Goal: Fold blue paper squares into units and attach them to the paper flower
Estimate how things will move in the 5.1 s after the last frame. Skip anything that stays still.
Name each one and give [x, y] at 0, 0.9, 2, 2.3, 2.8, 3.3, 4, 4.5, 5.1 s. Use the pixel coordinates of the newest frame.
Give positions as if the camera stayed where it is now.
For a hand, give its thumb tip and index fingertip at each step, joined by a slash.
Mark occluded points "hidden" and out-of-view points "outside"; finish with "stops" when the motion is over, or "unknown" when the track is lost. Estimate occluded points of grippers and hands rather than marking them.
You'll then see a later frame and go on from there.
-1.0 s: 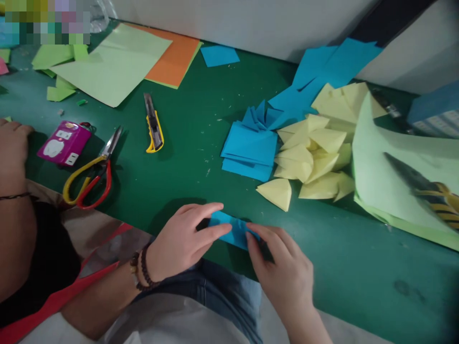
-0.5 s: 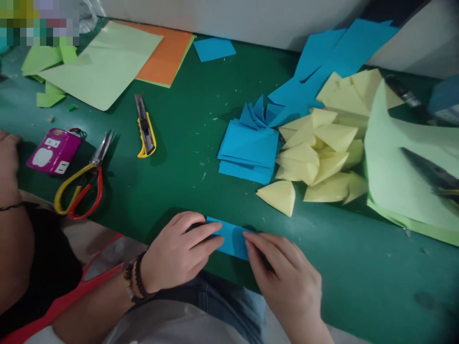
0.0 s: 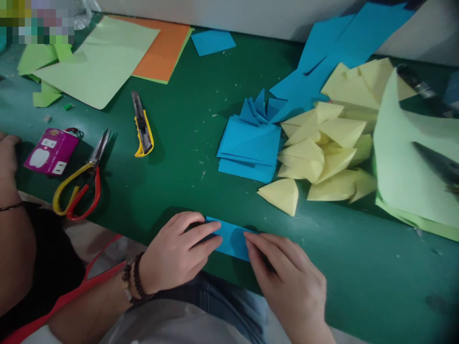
blue paper square: [231, 239] [230, 239] [234, 244] [233, 243] [233, 243] [233, 239] [236, 244] [233, 242] [244, 255]
left hand: [208, 245]/[222, 240] [207, 246]/[222, 239] [208, 243]/[221, 240] [208, 243]/[221, 240] [207, 243]/[220, 240] [199, 239]/[221, 239] [204, 241]/[221, 240] [206, 243]/[222, 241] [220, 244]/[238, 248]
right hand: [252, 240]/[246, 234] [252, 241]/[245, 234] [213, 305]/[208, 295] [205, 305]/[203, 284] [272, 314]/[275, 292] [220, 249]/[220, 256] [204, 292]/[206, 279] [276, 307]/[277, 280] [261, 278]/[264, 281]

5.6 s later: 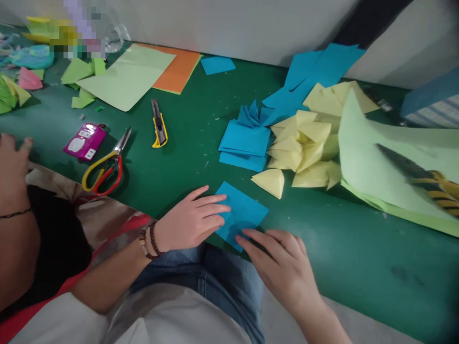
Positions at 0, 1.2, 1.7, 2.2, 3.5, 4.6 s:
blue paper square: [237, 216] [234, 207] [235, 207] [232, 207] [236, 208] [240, 209]
left hand: [219, 229]/[223, 228] [219, 232]/[233, 228] [219, 231]/[233, 228] [218, 221]/[239, 214] [222, 227]/[235, 217] [221, 228]/[232, 230]
right hand: [252, 243]/[236, 239] [242, 220]/[245, 217] [242, 220]/[246, 218] [242, 223]/[241, 224] [234, 250]/[237, 251] [275, 224]/[263, 213]

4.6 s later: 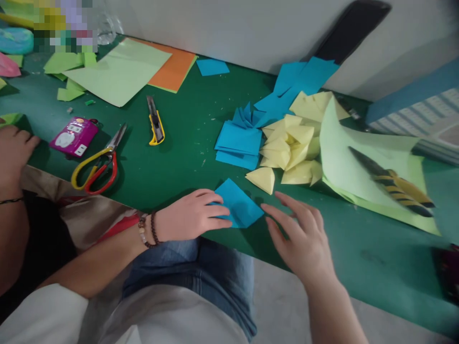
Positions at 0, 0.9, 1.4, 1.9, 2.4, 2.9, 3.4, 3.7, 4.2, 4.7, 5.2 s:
blue paper square: [236, 204] [226, 203] [226, 201] [225, 201] [226, 202] [229, 201] [230, 202] [230, 202] [231, 202] [234, 209] [233, 209]
left hand: [219, 223]/[229, 225] [207, 236]/[217, 229] [211, 240]/[225, 228] [211, 241]/[223, 230] [212, 244]/[223, 230] [212, 245]/[219, 230] [211, 245]/[221, 231] [212, 247]/[223, 230] [213, 246]/[230, 216] [212, 253]/[221, 228] [211, 258]/[224, 230]
right hand: [267, 217]/[258, 207] [238, 212]/[232, 205] [235, 212]/[232, 213] [236, 210]/[231, 213] [235, 210]/[231, 211] [238, 253]/[235, 247] [250, 239]/[253, 238] [258, 223]/[262, 225] [224, 231]/[224, 238] [257, 218]/[245, 215] [250, 224]/[243, 225]

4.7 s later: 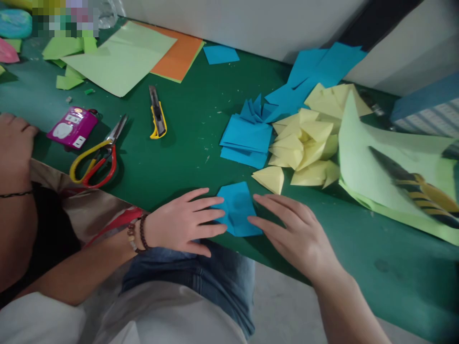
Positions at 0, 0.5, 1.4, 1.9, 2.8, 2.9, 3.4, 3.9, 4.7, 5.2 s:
left hand: [212, 255]/[223, 229] [211, 259]/[226, 231] [212, 260]/[232, 230] [210, 258]/[231, 232] [210, 264]/[229, 233] [210, 263]/[229, 233] [209, 263]/[230, 233] [212, 263]/[235, 222] [211, 258]/[225, 228] [210, 258]/[226, 232]
right hand: [263, 221]/[250, 217] [255, 227]/[247, 227] [244, 216]/[238, 217] [244, 214]/[238, 216] [247, 255]/[243, 249] [249, 251]/[247, 245] [265, 227]/[264, 227] [231, 236]/[227, 242] [269, 225]/[254, 220] [254, 226]/[246, 223]

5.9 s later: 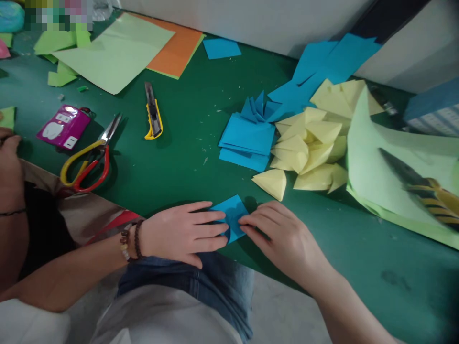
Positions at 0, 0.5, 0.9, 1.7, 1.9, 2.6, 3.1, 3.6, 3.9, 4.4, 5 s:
right hand: [244, 223]/[241, 224] [245, 221]/[241, 224] [245, 221]/[240, 223] [247, 264]/[241, 261] [250, 263]/[244, 258] [238, 257]/[230, 243] [239, 259]/[232, 242] [240, 275]/[236, 267] [249, 263]/[253, 258] [273, 253]/[279, 252] [249, 239]/[245, 227]

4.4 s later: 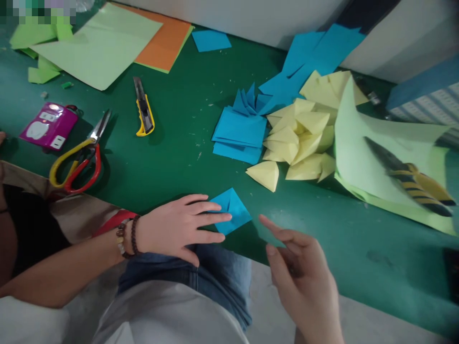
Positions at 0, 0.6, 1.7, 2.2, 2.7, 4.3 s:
left hand: [200, 267]/[222, 238] [201, 267]/[223, 238] [207, 266]/[223, 230] [222, 223]/[223, 181] [222, 211]/[226, 182] [260, 108]/[261, 143]
right hand: [267, 242]/[273, 240] [244, 230]/[240, 219] [262, 214]/[256, 201] [236, 202]/[240, 201] [246, 194]/[245, 191] unknown

